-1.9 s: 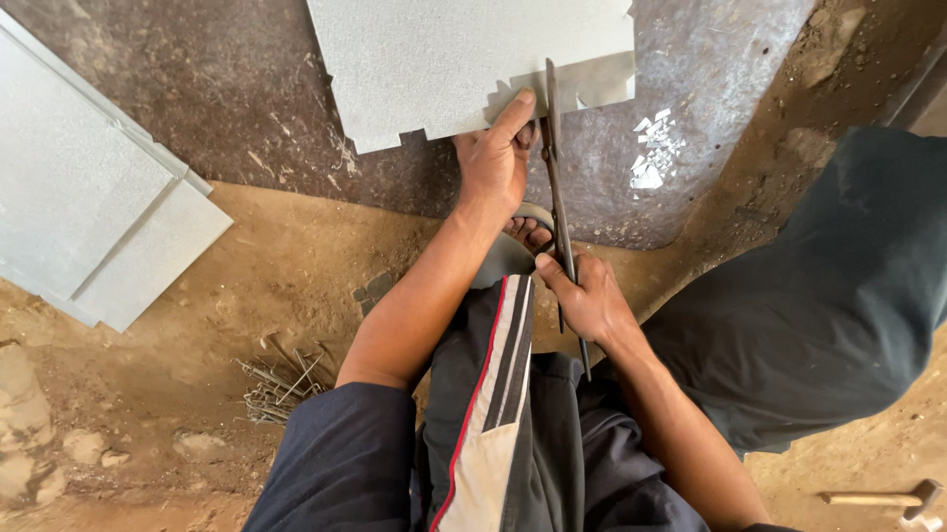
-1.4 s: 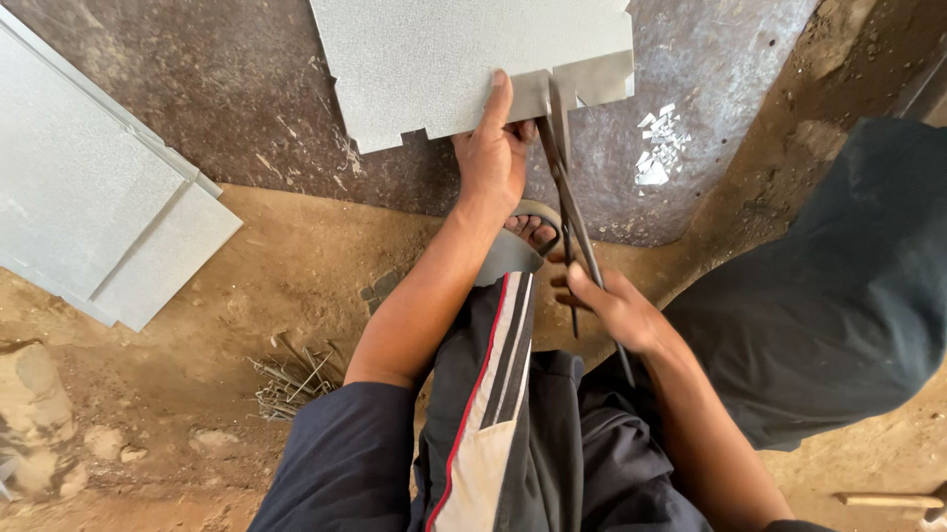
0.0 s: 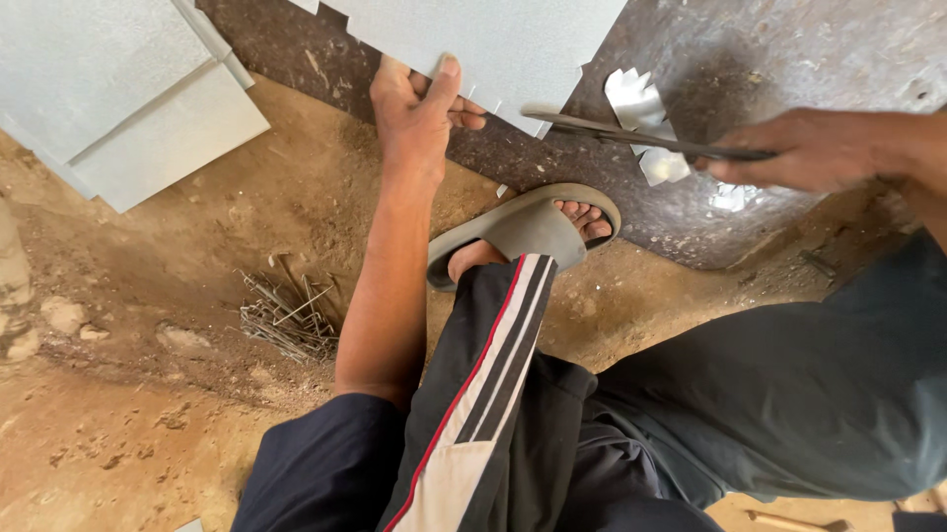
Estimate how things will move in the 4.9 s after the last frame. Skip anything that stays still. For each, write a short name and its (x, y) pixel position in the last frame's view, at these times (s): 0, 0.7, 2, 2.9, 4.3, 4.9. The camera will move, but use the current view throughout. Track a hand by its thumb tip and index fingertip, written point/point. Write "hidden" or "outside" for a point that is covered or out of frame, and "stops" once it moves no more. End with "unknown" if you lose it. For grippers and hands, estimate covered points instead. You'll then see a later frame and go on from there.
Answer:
long metal tin snips: (651, 140) (635, 130) (694, 210) (674, 207) (677, 215) (660, 220)
notched galvanized metal sheet: (488, 47) (493, 63) (547, 42) (599, 33) (540, 85) (527, 110)
left hand: (450, 60)/(445, 51) (449, 64)/(443, 49) (554, 96)/(556, 82) (614, 82)/(621, 74) (523, 127)/(504, 83) (508, 146)/(491, 109)
right hand: (714, 176)/(718, 153) (706, 154)/(733, 159) (667, 288)/(651, 273) (652, 267)/(607, 260) (719, 264)/(733, 263) (733, 263)/(752, 265)

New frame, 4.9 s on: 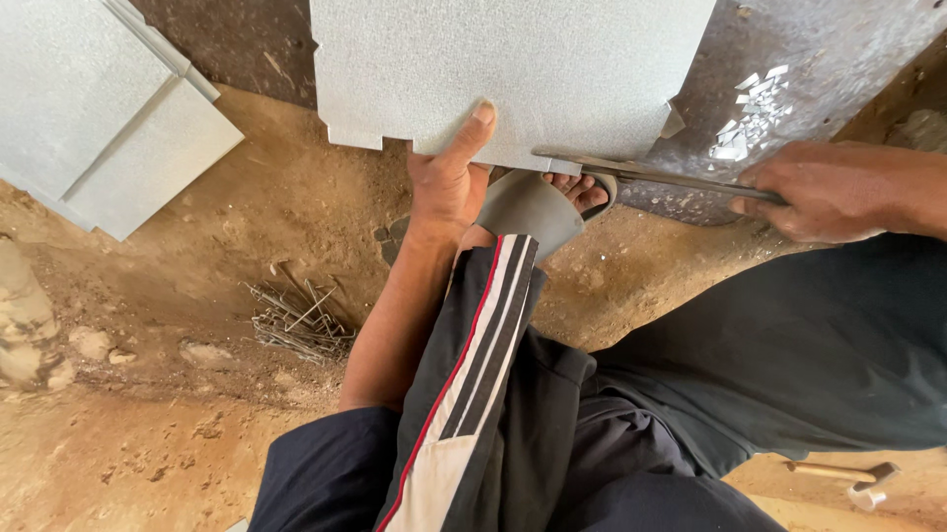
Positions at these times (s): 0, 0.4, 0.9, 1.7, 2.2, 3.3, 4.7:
long metal tin snips: (658, 176) (648, 176) (629, 171) (681, 174) (684, 190) stops
notched galvanized metal sheet: (500, 77) (488, 75) (484, 74) outside outside outside outside
left hand: (485, 119)/(464, 82) (471, 113)/(458, 84) (468, 113)/(449, 79) outside (549, 1)/outside (553, 3)/outside outside
right hand: (741, 211)/(763, 211) (706, 212)/(716, 214) (682, 213)/(735, 223) (628, 225)/(621, 239) (647, 58)/(657, 57) (753, 110)/(786, 93) (728, 64)/(774, 70)

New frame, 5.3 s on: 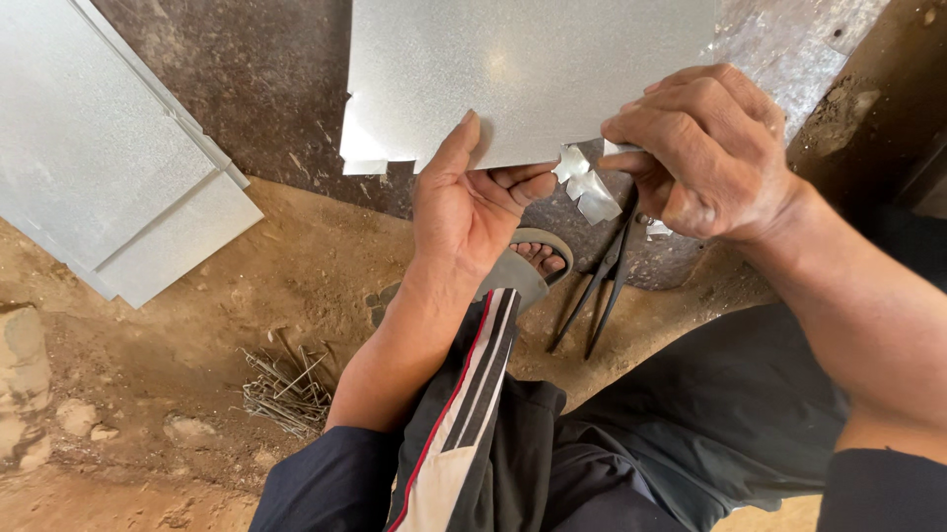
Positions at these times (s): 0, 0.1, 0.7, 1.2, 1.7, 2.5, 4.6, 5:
notched galvanized metal sheet: (521, 77) (522, 77) (495, 96) (792, 77) (771, 76) (547, 56) (665, 37) (665, 37)
galvanized metal sheet: (89, 145) (89, 145) (89, 145) (89, 145) (89, 145) (89, 145) hidden (383, 100)
left hand: (463, 120)/(507, 123) (464, 121)/(502, 126) (476, 158)/(505, 157) (661, 229)/(687, 217) (731, 120)/(708, 60) (539, 49)/(550, 59) unknown
right hand: (594, 143)/(617, 128) (597, 128)/(619, 150) (643, 111)/(667, 93) (868, 26)/outside unknown

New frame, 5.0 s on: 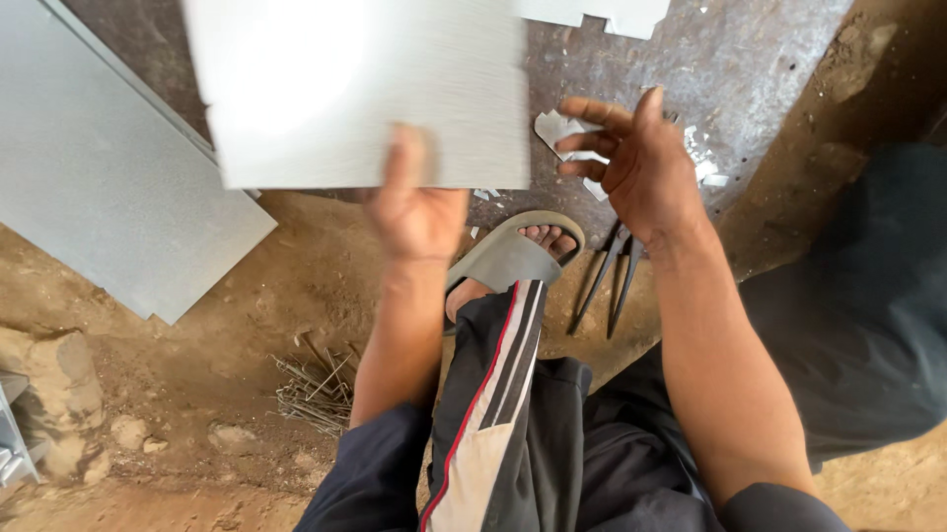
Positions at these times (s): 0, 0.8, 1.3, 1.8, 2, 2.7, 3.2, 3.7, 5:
galvanized metal sheet: (363, 92) (481, 68) outside (496, 35) outside (493, 44) (492, 65) (503, 77) (516, 30)
small notched metal template: (568, 140) (568, 140) (568, 140) (568, 140) (568, 140) (568, 140) (568, 140) (568, 140) (558, 196)
left hand: (404, 145)/(390, 105) (285, 42)/(217, 8) (274, 93)/(239, 77) (403, 89)/(358, 66) (409, 83)/(356, 41) (396, 65)/(368, 58) (391, 151)/(369, 127) (420, 142)/(364, 93) (545, 188)/(563, 150)
right hand: (653, 93)/(580, 115) (558, 74)/(592, 89) (651, 83)/(674, 106) (630, 58)/(649, 33) (631, 53)/(644, 28) (609, 76)/(614, 92) (599, 131)/(632, 85) (592, 121)/(613, 61) (593, 122)/(612, 65)

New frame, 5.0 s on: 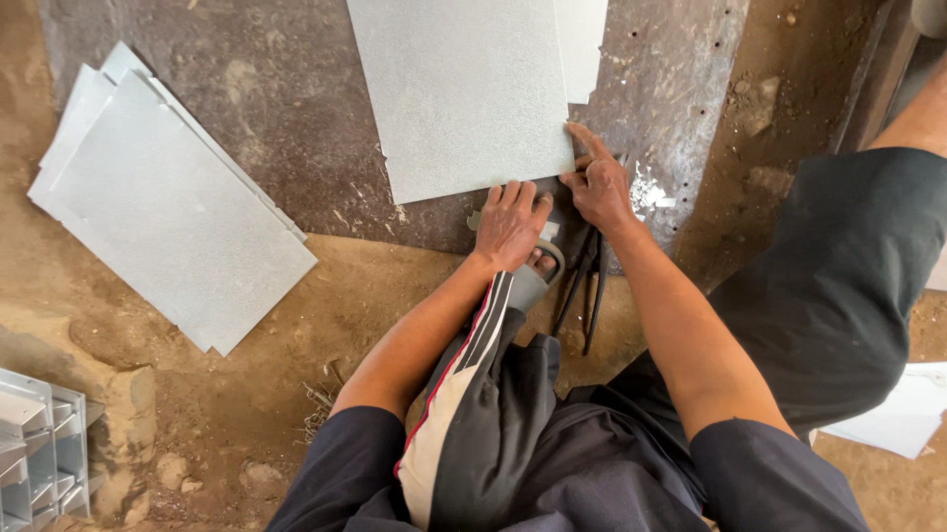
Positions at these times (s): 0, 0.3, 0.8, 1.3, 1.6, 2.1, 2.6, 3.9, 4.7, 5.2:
long metal tin snips: (592, 259) (592, 259) (592, 259) (592, 259) (592, 259) (592, 259) (592, 259) (603, 244) (620, 251) (589, 243)
galvanized metal sheet: (463, 92) (464, 88) (466, 123) (465, 138) (463, 136) (466, 148) (466, 146) (466, 144) (468, 140) (469, 148)
small notched metal template: (539, 229) (532, 228) (520, 219) (539, 161) (556, 152) (550, 166) (551, 165) (530, 168) stops
left hand: (533, 230)/(543, 197) (529, 223)/(531, 198) (519, 226)/(510, 210) (536, 160)/(542, 148) (544, 178)/(545, 155) (530, 187)/(539, 175) (529, 186)/(538, 177) (546, 164)/(542, 150) (543, 168)/(552, 154) (547, 166)/(553, 160)
right hand: (559, 171)/(564, 128) (556, 168)/(565, 121) (555, 170)/(566, 124) (559, 175)/(569, 131) (564, 178)/(583, 132) (562, 178)/(577, 150) (560, 170)/(581, 142) (575, 286)/(596, 291) (605, 301)/(593, 313) (579, 292)/(582, 304)

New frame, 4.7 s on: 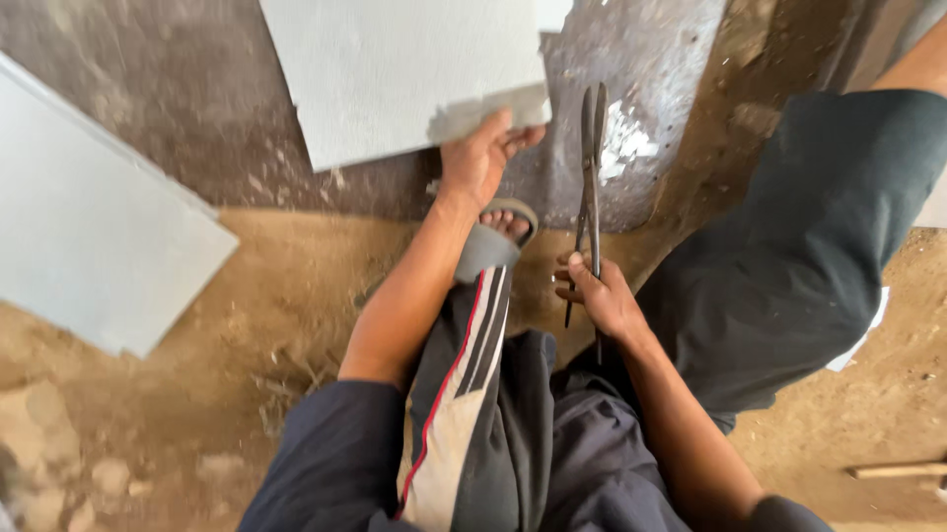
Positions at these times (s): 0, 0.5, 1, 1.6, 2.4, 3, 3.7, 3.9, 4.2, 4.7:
long metal tin snips: (590, 199) (557, 193) (555, 191) (551, 191) (552, 209) (550, 201) (544, 189) (542, 188) (545, 197) (527, 193)
galvanized metal sheet: (408, 71) (411, 82) (411, 87) (403, 75) (412, 83) (412, 82) (432, 90) (429, 87) (434, 86) (439, 91)
small notched metal template: (490, 112) (488, 111) (486, 113) (486, 114) (490, 110) (493, 111) (511, 104) (510, 105) (514, 102) (520, 99)
left hand: (505, 107)/(513, 87) (509, 105)/(515, 95) (508, 103)/(514, 94) (507, 106)/(513, 100) (510, 104)/(513, 92) (465, 112)/(468, 104) (483, 108)/(483, 99) (481, 108)/(478, 96) (484, 105)/(477, 95) (488, 105)/(485, 105)
right hand: (574, 255)/(560, 265) (547, 248)/(548, 258) (546, 238)/(544, 242) (540, 246)/(563, 276) (553, 269)/(539, 276) (546, 258)/(558, 280) (539, 242)/(540, 252) (538, 248)/(557, 273) (543, 255)/(530, 259) (524, 247)/(531, 259)

